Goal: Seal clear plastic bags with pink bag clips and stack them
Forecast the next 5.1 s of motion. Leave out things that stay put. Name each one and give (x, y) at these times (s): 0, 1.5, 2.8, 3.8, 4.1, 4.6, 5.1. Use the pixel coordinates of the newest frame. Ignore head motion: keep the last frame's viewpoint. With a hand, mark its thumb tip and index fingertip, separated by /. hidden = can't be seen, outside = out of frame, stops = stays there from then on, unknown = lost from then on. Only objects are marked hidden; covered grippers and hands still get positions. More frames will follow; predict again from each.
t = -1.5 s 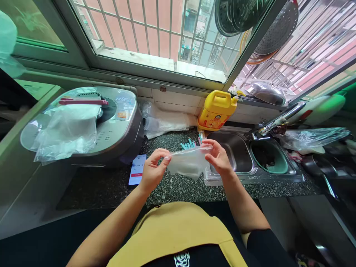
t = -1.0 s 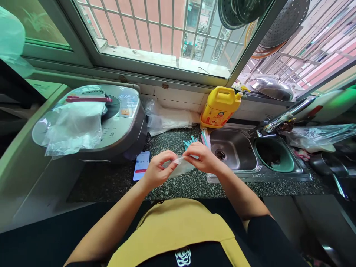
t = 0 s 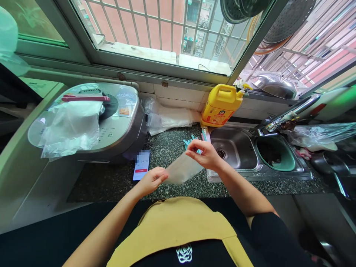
clear plastic bag: (182, 168) (182, 165) (178, 156) (176, 166) (178, 167) (180, 166) (175, 165)
left hand: (169, 174)/(168, 178) (180, 155)/(179, 157) (170, 149)/(167, 153) (168, 175)/(167, 167) (162, 165)/(162, 166) (165, 158)/(165, 160) (158, 156)/(158, 156)
right hand: (186, 152)/(190, 155) (186, 163)/(186, 156) (198, 155)/(195, 159) (186, 163)/(188, 166) (189, 162)/(190, 162) (192, 160)/(195, 161) (183, 167)/(184, 160)

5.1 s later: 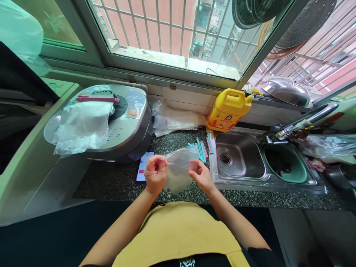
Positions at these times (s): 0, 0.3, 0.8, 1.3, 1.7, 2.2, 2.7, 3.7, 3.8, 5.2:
clear plastic bag: (180, 169) (183, 164) (187, 156) (187, 159) (186, 154) (181, 171) (174, 170) (183, 172) (184, 173) (179, 172)
left hand: (163, 159)/(162, 159) (173, 163)/(168, 152) (182, 165)/(176, 165) (179, 158)/(177, 160) (185, 162)/(184, 164) (173, 161)/(175, 164) (167, 161)/(168, 164) (180, 159)/(178, 164) (181, 160)/(179, 159) (172, 155)/(169, 158)
right hand: (187, 171)/(189, 164) (191, 163)/(193, 166) (189, 163)/(193, 158) (194, 160)/(193, 162) (187, 164)/(185, 158) (180, 164)/(181, 153) (174, 159)/(174, 157) (184, 164)/(185, 166) (185, 163)/(186, 167) (195, 174)/(191, 176)

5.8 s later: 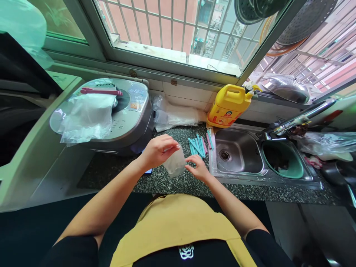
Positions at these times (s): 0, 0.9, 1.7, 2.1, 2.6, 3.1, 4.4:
clear plastic bag: (175, 161) (180, 164) (184, 153) (188, 157) (192, 161) (191, 163) (184, 167)
left hand: (179, 148)/(178, 150) (186, 156)/(183, 154) (186, 157)/(185, 153) (181, 160)/(181, 163) (187, 155)/(188, 157) (187, 159)/(189, 159) (189, 153)/(184, 156)
right hand: (183, 164)/(183, 161) (181, 155)/(182, 155) (187, 154)/(186, 158) (194, 153)/(191, 157) (212, 156)/(219, 142) (200, 168)/(199, 155) (190, 158)/(192, 160)

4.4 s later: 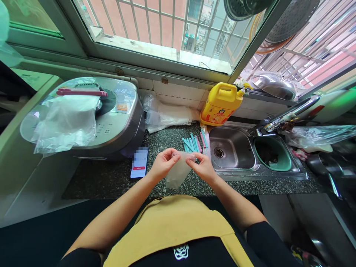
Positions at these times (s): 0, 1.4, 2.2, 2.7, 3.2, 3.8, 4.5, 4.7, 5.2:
clear plastic bag: (179, 170) (170, 169) (172, 167) (176, 166) (173, 170) (170, 164) (168, 174) (167, 174) (167, 170)
pink bag clip: (202, 139) (202, 139) (199, 133) (186, 147) (187, 148) (179, 160) (176, 162) (177, 162) (199, 155)
left hand: (183, 155)/(178, 158) (171, 157)/(169, 160) (170, 157)/(168, 152) (175, 159)/(168, 147) (177, 164)/(184, 160) (172, 154)/(173, 163) (171, 154)/(174, 163) (170, 153)/(171, 162) (166, 151)/(170, 158)
right hand: (184, 160)/(187, 162) (204, 142)/(203, 141) (200, 140)/(200, 139) (181, 155)/(185, 159) (182, 155)/(186, 159) (185, 164)/(183, 161) (184, 166)/(180, 160) (188, 161)/(185, 159) (197, 151)/(197, 152)

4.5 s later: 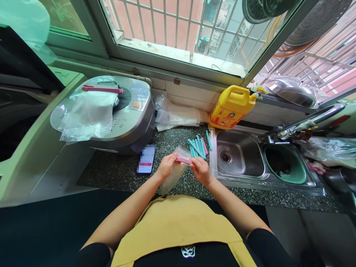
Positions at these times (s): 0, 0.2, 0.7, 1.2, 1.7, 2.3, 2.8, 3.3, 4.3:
clear plastic bag: (174, 172) (173, 172) (173, 168) (171, 170) (165, 173) (171, 171) (175, 169) stops
pink bag clip: (184, 161) (185, 160) (207, 157) (181, 156) (173, 152) (180, 153) (183, 154) (188, 154) (189, 156)
left hand: (179, 153)/(180, 162) (178, 151)/(178, 161) (174, 149)/(176, 157) (176, 158)/(176, 160) (168, 160)/(168, 163) (175, 155)/(175, 156) (180, 155)/(179, 158) (178, 153)/(180, 157) (174, 152)/(174, 155)
right hand: (190, 166)/(187, 160) (194, 161)/(191, 159) (203, 153)/(204, 154) (178, 155)/(179, 159) (171, 153)/(172, 155) (180, 152)/(180, 155) (184, 155)/(184, 155) (189, 154)/(188, 156) (189, 158)/(190, 152)

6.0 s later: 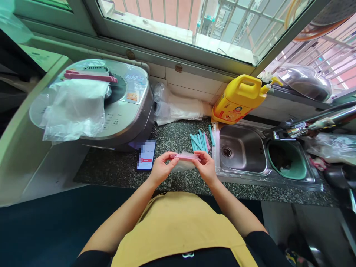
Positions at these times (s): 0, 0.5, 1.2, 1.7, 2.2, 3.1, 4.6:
clear plastic bag: (184, 164) (182, 163) (182, 164) (189, 160) (185, 157) (184, 146) (186, 145)
pink bag clip: (186, 157) (181, 159) (184, 159) (195, 140) (186, 143) (186, 127) (195, 127)
left hand: (179, 159)/(177, 157) (180, 162)/(181, 160) (187, 167)/(187, 160) (183, 166)/(187, 168) (189, 149)/(184, 148) (181, 134)/(179, 133) (180, 154)/(181, 156)
right hand: (191, 158)/(192, 155) (183, 162)/(182, 158) (187, 161)/(186, 161) (197, 141)/(197, 142) (186, 145)/(188, 139) (187, 159)/(186, 161) (198, 132)/(198, 132)

